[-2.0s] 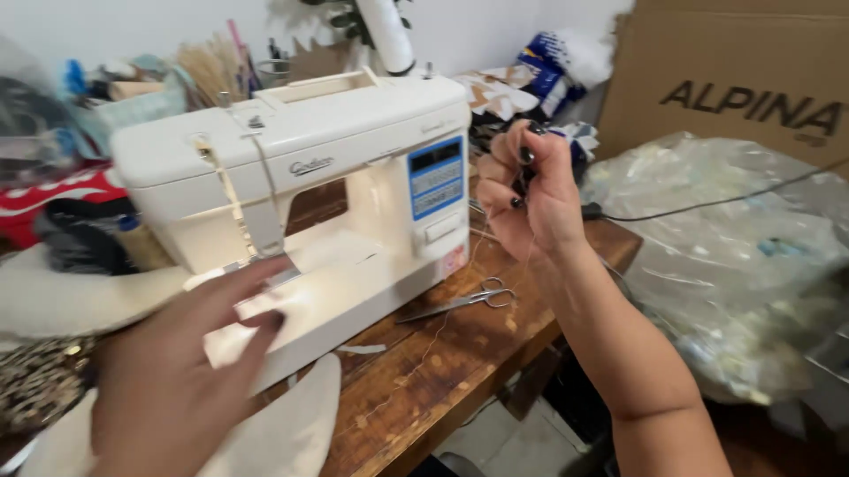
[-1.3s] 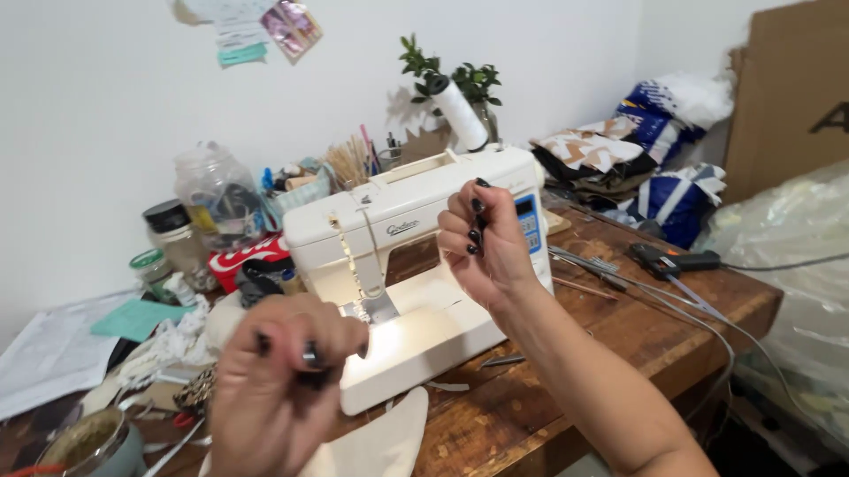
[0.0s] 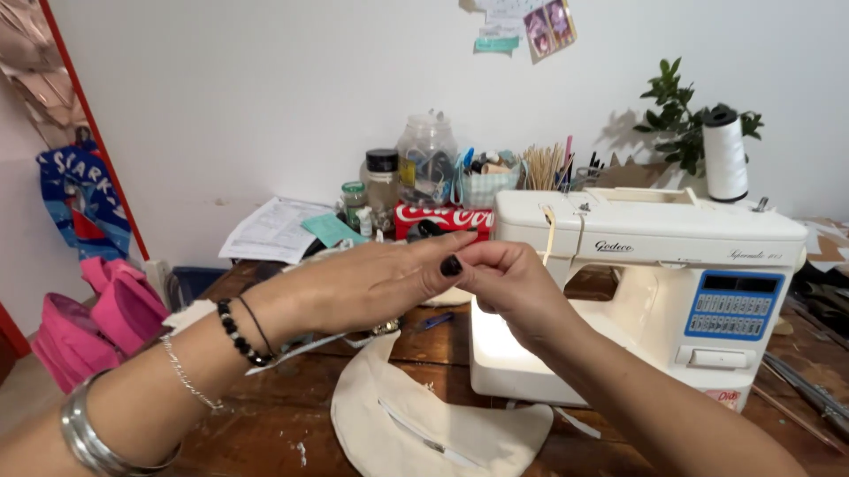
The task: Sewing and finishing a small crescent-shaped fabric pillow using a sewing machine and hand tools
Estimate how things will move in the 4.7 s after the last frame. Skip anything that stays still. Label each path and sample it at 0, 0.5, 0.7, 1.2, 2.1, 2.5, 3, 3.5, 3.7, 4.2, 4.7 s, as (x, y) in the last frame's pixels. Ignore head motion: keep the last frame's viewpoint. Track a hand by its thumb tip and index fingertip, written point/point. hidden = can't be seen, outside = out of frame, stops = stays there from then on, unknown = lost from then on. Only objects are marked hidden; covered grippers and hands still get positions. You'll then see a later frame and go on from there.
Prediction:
silver metal scissors: (651, 421) (651, 421) (651, 421) (651, 421) (651, 421) (651, 421) (651, 421) (651, 421) (651, 421) (690, 436) (696, 428)
length of thin beige thread: (463, 262) (435, 271) (413, 278) (414, 306) (464, 293) (447, 305) (461, 323) (481, 353) (483, 353) (491, 361) (493, 365)
hand sewing needle: hidden hidden hidden hidden hidden (463, 318) (507, 336) (540, 343) (553, 349) stops
left hand: (462, 255)/(476, 233) (376, 294)/(393, 283) (338, 298)/(358, 296) (376, 338)/(393, 289) (443, 298)/(447, 296) (437, 298)/(442, 299) (451, 321)/(456, 319) (471, 354)/(473, 353) (472, 354)/(476, 354) (481, 364)/(482, 366) (482, 368)/(484, 367)
right hand: (447, 266)/(444, 264) (473, 261)/(472, 254) (468, 273)/(463, 264) (448, 278)/(441, 271) (492, 304)/(490, 292) (470, 318)/(463, 310) (512, 339)/(507, 328) (549, 344)/(544, 345) (617, 374)/(605, 365) outside/(745, 453) (552, 403)/(561, 359)

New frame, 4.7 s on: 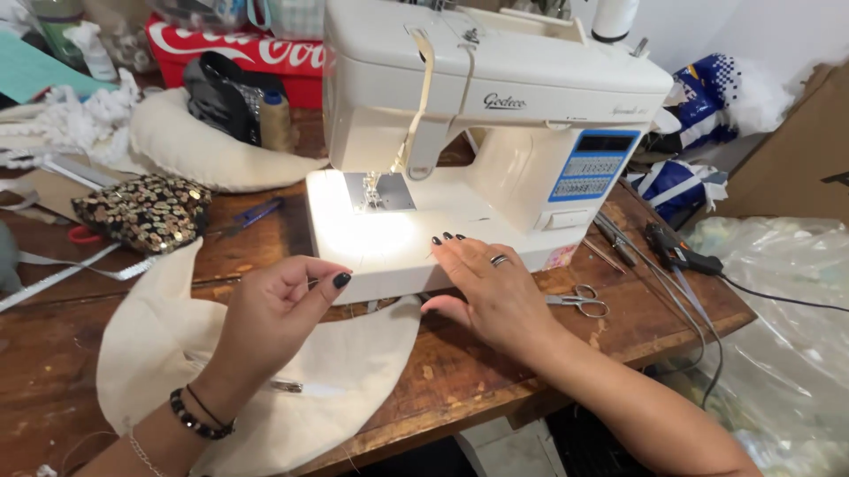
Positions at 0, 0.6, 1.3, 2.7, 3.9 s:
silver metal scissors: (568, 301) (569, 310) (570, 318) (428, 364) (610, 314)
length of thin beige thread: (354, 273) (356, 272) (357, 272) (388, 307) (368, 292)
left hand: (340, 280)/(342, 276) (338, 283)/(343, 278) (343, 280)/(348, 279) (381, 322)/(376, 314) (354, 297)/(356, 291)
right hand: (427, 300)/(434, 249) (463, 300)/(445, 230) (617, 345)/(593, 319) (462, 408)/(457, 428) (428, 292)/(425, 238)

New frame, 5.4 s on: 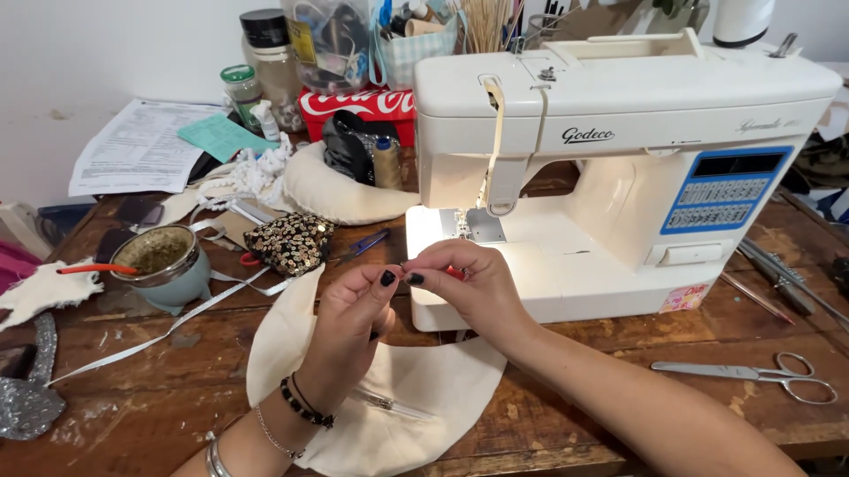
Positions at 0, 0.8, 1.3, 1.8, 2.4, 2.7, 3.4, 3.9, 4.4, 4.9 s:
length of thin beige thread: (401, 272) (399, 272) (402, 287) (405, 289) (396, 274) stops
hand sewing needle: (406, 273) (407, 281) (407, 289) (407, 295) (402, 288) (396, 292) stops
left hand: (390, 278)/(401, 278) (389, 280)/(391, 274) (396, 292)/(397, 289) (399, 294)/(406, 288) (389, 278)/(400, 273) stops
right hand: (415, 273)/(409, 267) (416, 286)/(413, 277) (410, 290)/(407, 285) (411, 289)/(409, 289) (408, 291)/(405, 285) (399, 294)/(397, 291) stops

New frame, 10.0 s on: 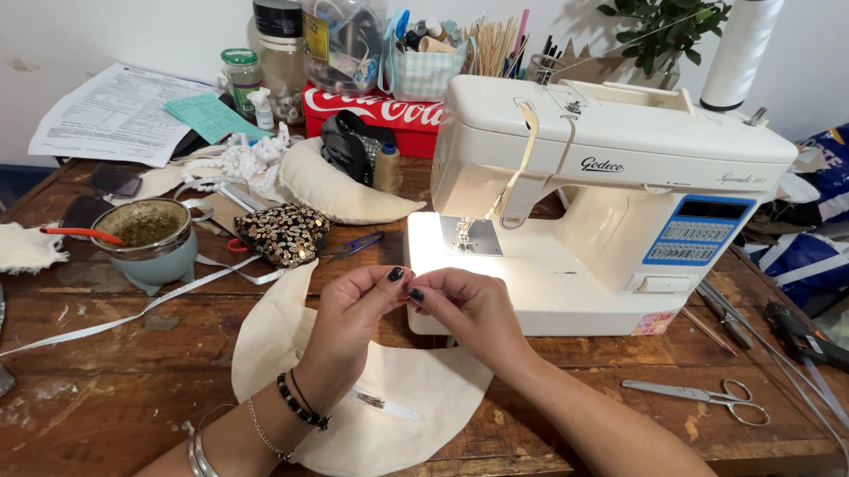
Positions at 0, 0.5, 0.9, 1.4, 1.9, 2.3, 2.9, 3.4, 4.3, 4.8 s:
length of thin beige thread: (407, 273) (409, 275) (410, 276) (409, 276) (430, 245) (451, 228) stops
hand sewing needle: (409, 286) (409, 286) (410, 287) (410, 285) (466, 265) (466, 237) (454, 237) stops
left hand: (400, 278)/(410, 275) (400, 279)/(411, 276) (402, 279)/(413, 275) (403, 280)/(414, 275) (419, 249)/(426, 249) (439, 229)/(436, 241) stops
right hand: (418, 293)/(411, 290) (418, 292)/(410, 292) (420, 292)/(412, 292) (421, 291)/(411, 294) (467, 274)/(463, 266) (472, 246)/(469, 247) (463, 245)/(458, 241) stops

